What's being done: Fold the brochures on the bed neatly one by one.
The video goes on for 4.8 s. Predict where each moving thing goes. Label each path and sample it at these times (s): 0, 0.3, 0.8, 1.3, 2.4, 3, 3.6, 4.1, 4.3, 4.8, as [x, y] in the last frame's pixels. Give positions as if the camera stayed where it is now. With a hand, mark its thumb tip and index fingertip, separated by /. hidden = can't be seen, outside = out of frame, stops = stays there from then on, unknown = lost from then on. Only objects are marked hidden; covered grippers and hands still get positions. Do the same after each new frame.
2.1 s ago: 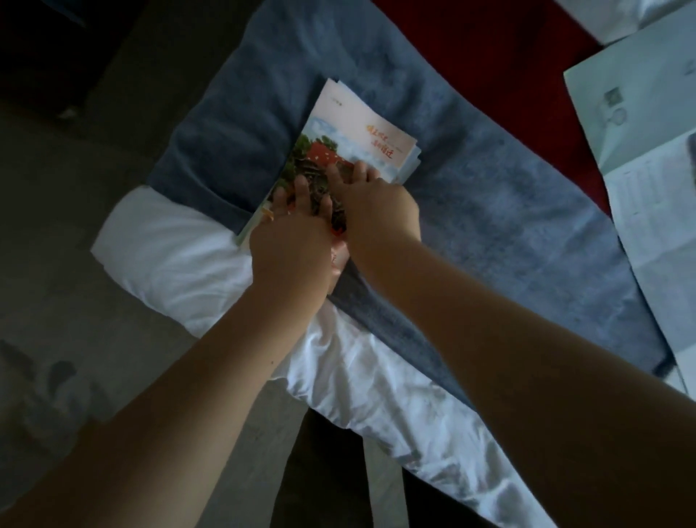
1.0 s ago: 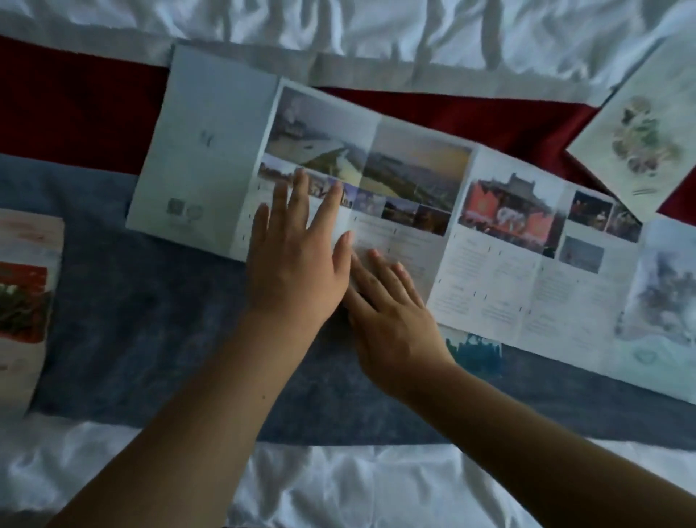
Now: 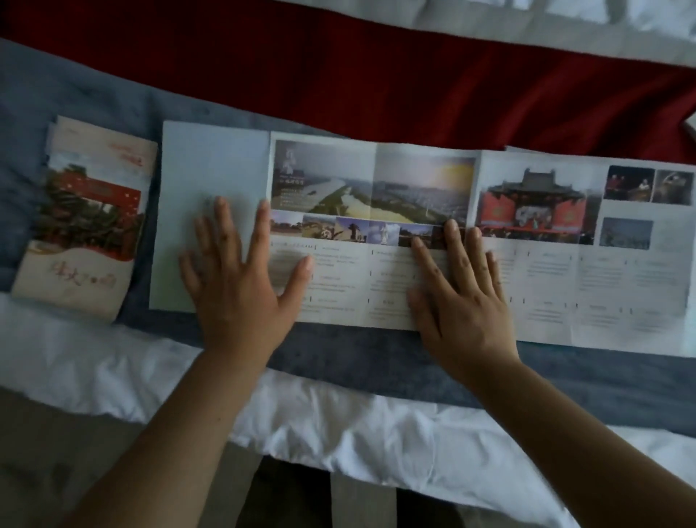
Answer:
fold-out brochure with horse statue cover: [446, 242] [436, 242] [528, 249] [633, 258] [359, 251] [349, 250] [447, 263] [494, 267] [488, 265] [478, 258]
left hand: [306, 256]/[256, 200] [302, 256]/[230, 195] [367, 270]/[338, 189] [495, 252]/[475, 185] [283, 264]/[242, 200] [283, 269]/[204, 191] [387, 282]/[358, 197] [477, 281]/[447, 212] [479, 282]/[444, 220] [474, 280]/[444, 225]
right hand: [414, 291]/[424, 239] [462, 265]/[489, 211] [468, 266]/[491, 212] [582, 298]/[602, 245] [353, 303]/[352, 252] [401, 268]/[428, 208] [480, 283]/[513, 230] [513, 297]/[542, 248] [511, 298]/[540, 248] [497, 288]/[520, 241]

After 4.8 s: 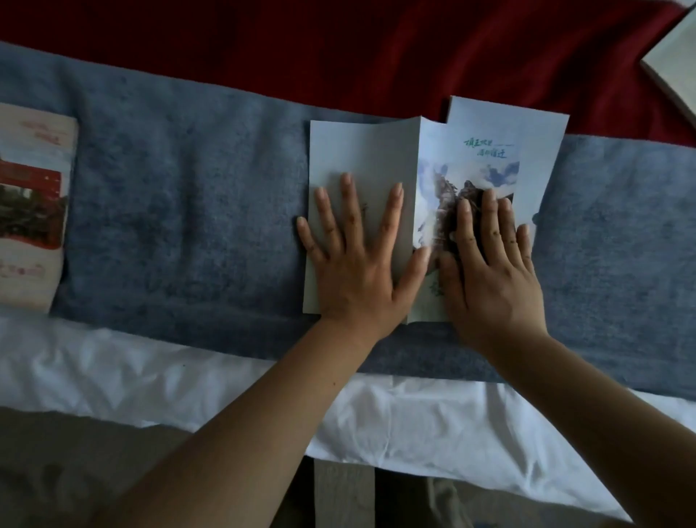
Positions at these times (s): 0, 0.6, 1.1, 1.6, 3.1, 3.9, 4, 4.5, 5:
fold-out brochure with horse statue cover: [415, 218] [225, 208] [237, 200] [228, 195] [29, 193] [4, 205] stops
white sleeve booklet with teal calligraphy: [533, 147] [533, 147] [533, 147] [533, 147] [533, 147] [533, 147] [533, 147] [513, 192] [498, 190]
left hand: [423, 245]/[390, 189] [197, 240]/[167, 176] [229, 242]/[199, 196] [219, 241]/[212, 203] [68, 260]/[32, 192] [140, 257]/[104, 223] [201, 245]/[163, 209] [517, 235]/[493, 160] [547, 234]/[559, 186]
right hand: [448, 252]/[471, 202] [263, 250]/[268, 194] [255, 250]/[269, 199] [236, 246]/[263, 197] [64, 243]/[55, 166] [177, 250]/[169, 203] [233, 255]/[227, 209] [547, 241]/[585, 193] [642, 128]/[665, 66]

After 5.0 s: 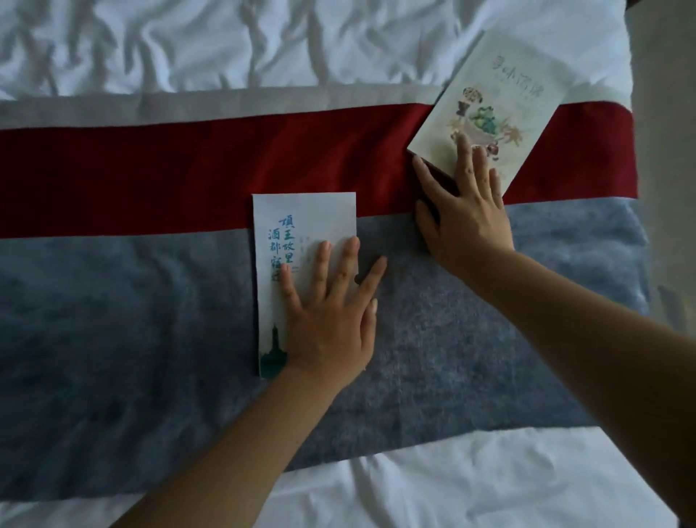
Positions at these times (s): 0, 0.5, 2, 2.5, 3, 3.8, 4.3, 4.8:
white sleeve booklet with teal calligraphy: [307, 281] [245, 245] [93, 315] [74, 321] [72, 321] [100, 321] [107, 317] [96, 316]
cream booklet with food illustration: [492, 114] [475, 124] [272, 274] [263, 272] [262, 275] [251, 280] [256, 282] [190, 247]
left hand: [374, 302]/[376, 257] [300, 261]/[301, 217] [143, 387]/[40, 337] [93, 393]/[48, 338] [92, 394]/[49, 341] [135, 397]/[71, 344] [141, 422]/[90, 355] [108, 392]/[83, 359]
right hand: [424, 200]/[423, 153] [423, 193]/[405, 122] [223, 342]/[257, 286] [230, 336]/[259, 287] [192, 371]/[234, 323] [182, 368]/[217, 307] [190, 359]/[213, 308] [100, 375]/[113, 321]

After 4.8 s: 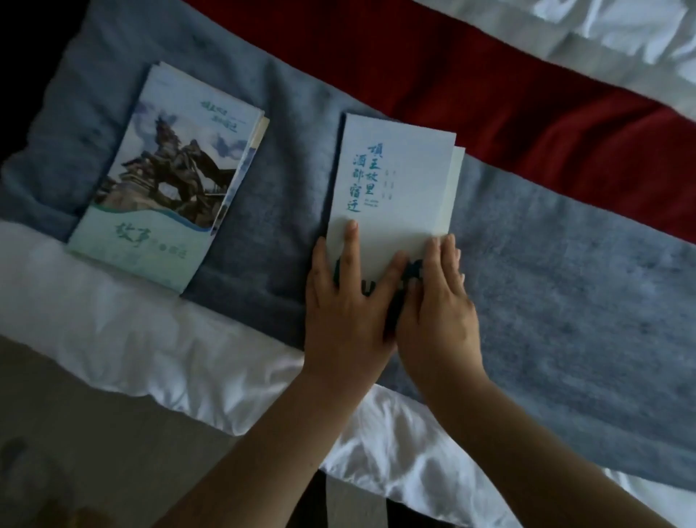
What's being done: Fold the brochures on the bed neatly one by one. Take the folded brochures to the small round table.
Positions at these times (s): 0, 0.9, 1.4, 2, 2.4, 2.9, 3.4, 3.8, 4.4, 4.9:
white sleeve booklet with teal calligraphy: [389, 218] [169, 174] [176, 168] [177, 162] [182, 173] [263, 183] [280, 186] [314, 146] hidden hidden
cream booklet with food illustration: [452, 191] [233, 147] [241, 134] [238, 132] [226, 112] [308, 120] [335, 144] [395, 79] hidden hidden
left hand: [404, 295]/[391, 254] [166, 293]/[152, 213] [181, 255]/[158, 166] [172, 259]/[154, 175] [134, 197]/[116, 153] [254, 202]/[220, 166] [282, 212]/[256, 169] [293, 173]/[285, 135] unknown
right hand: [417, 278]/[439, 234] [180, 283]/[193, 218] [176, 246]/[185, 146] [193, 240]/[207, 161] [227, 207]/[248, 148] [310, 196]/[341, 144] [290, 210]/[335, 162] [362, 198]/[385, 122] unknown

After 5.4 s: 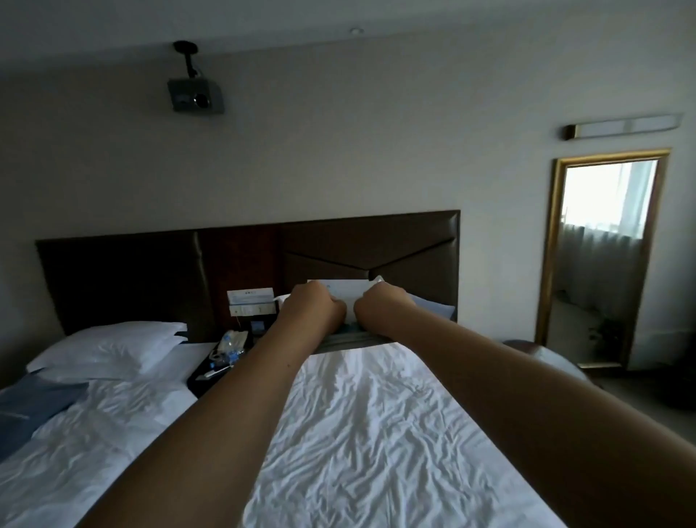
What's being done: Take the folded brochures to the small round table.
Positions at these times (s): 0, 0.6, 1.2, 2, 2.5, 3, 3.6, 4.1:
white sleeve booklet with teal calligraphy: [348, 305] outside hidden hidden hidden hidden outside outside
left hand: [332, 304]/[323, 305] outside unknown
right hand: [364, 305]/[364, 303] outside unknown

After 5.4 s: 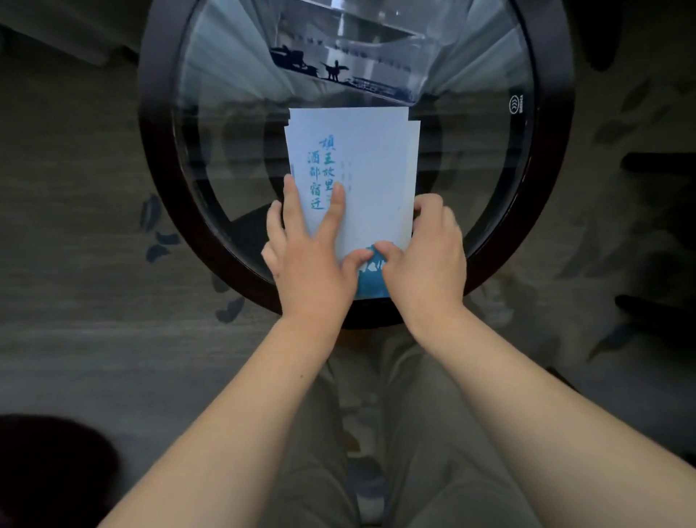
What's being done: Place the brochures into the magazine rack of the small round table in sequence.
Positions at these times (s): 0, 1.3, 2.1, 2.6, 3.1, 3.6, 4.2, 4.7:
white sleeve booklet with teal calligraphy: [351, 199] [338, 214] hidden hidden outside outside stops
cream booklet with food illustration: [412, 163] [426, 178] hidden hidden hidden hidden outside outside
left hand: [369, 245]/[336, 185] [302, 182]/[279, 156] unknown

